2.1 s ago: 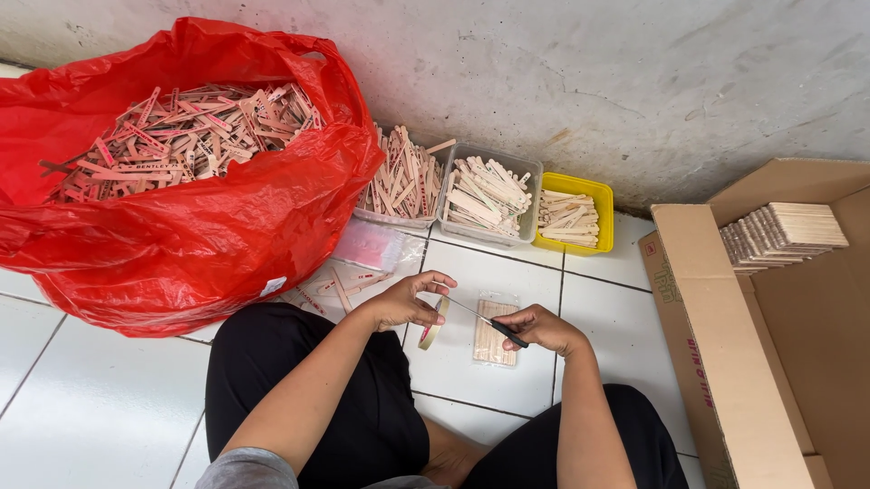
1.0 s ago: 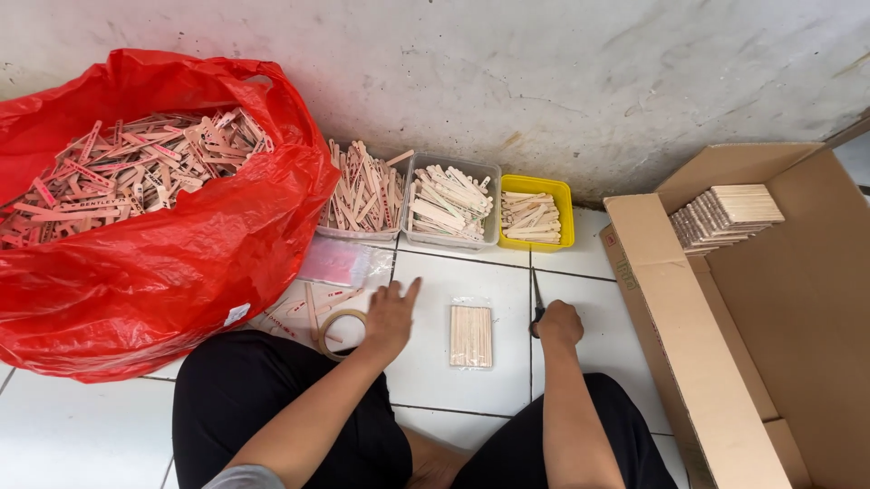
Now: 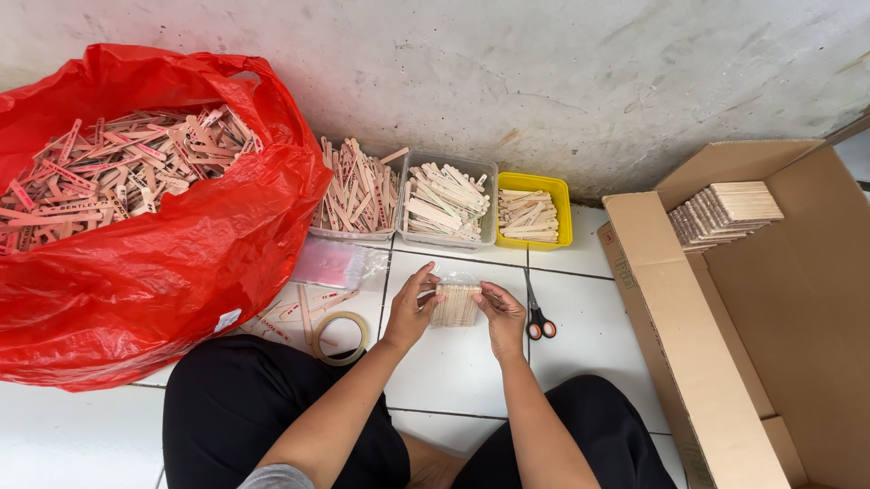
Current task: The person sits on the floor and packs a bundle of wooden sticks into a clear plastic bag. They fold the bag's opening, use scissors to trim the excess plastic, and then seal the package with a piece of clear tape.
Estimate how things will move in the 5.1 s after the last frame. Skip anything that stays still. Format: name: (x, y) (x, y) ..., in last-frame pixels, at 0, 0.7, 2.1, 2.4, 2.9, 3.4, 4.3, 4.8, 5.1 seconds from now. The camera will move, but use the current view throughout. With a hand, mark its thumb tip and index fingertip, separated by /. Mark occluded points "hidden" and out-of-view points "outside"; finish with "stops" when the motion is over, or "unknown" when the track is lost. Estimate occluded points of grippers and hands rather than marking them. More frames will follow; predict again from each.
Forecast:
clear packet of wooden sticks: (457, 303) (459, 292) (461, 292) (462, 289) stops
left hand: (440, 297)/(431, 263) (442, 294)/(446, 281) (447, 296)/(460, 277) (458, 298)/(463, 270) (456, 292)/(460, 264) (456, 296)/(461, 266) (455, 298)/(463, 266) (454, 295)/(460, 263) (453, 291)/(457, 266)
right hand: (474, 296)/(482, 283) (476, 294)/(474, 291) (477, 298)/(475, 293) (479, 293)/(473, 291) (482, 295)/(479, 280) (467, 302)/(472, 276) (473, 275)/(480, 265) (473, 279)/(484, 265) (472, 300)/(484, 277)

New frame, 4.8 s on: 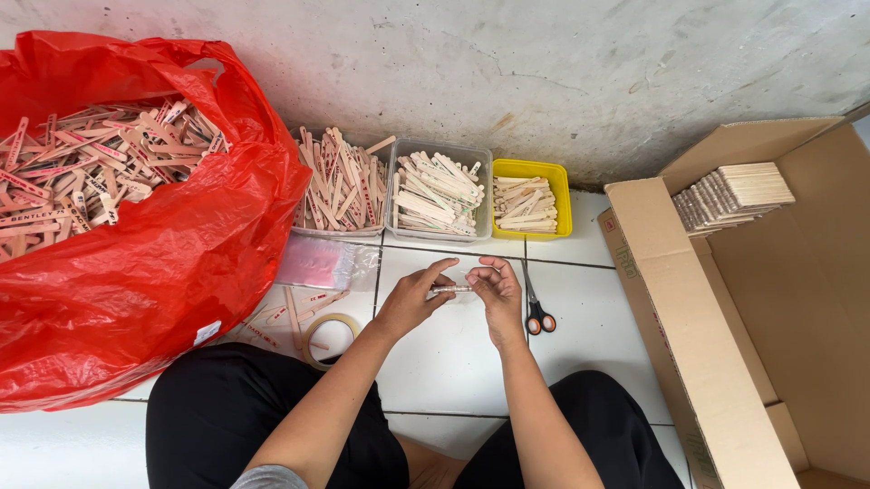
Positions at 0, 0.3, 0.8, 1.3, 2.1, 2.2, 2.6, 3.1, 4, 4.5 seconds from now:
left hand: (450, 296)/(456, 261) (449, 291)/(452, 265) (453, 294)/(455, 282) (452, 296)/(456, 282) (454, 299)/(465, 285) (454, 297)/(464, 284) (452, 294)/(464, 284) (450, 289)/(460, 279) stops
right hand: (470, 277)/(482, 261) (470, 299)/(482, 274) (462, 297)/(482, 282) (462, 287)/(484, 276) (463, 286)/(484, 278) (466, 284)/(483, 278) (460, 294)/(481, 280) stops

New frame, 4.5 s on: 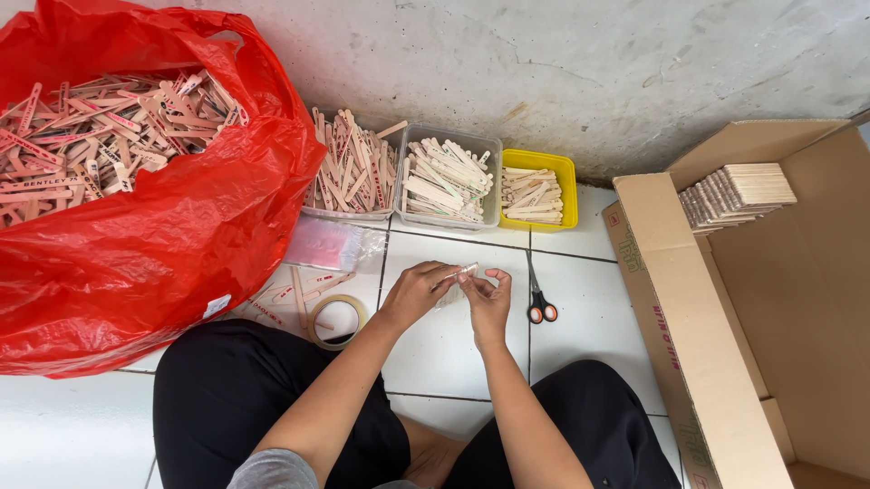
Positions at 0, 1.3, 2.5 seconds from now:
left hand: (452, 280)/(462, 269) (450, 282)/(459, 271) (447, 285)/(449, 286)
right hand: (463, 278)/(486, 273) (460, 283)/(485, 278) (487, 267)/(485, 267)

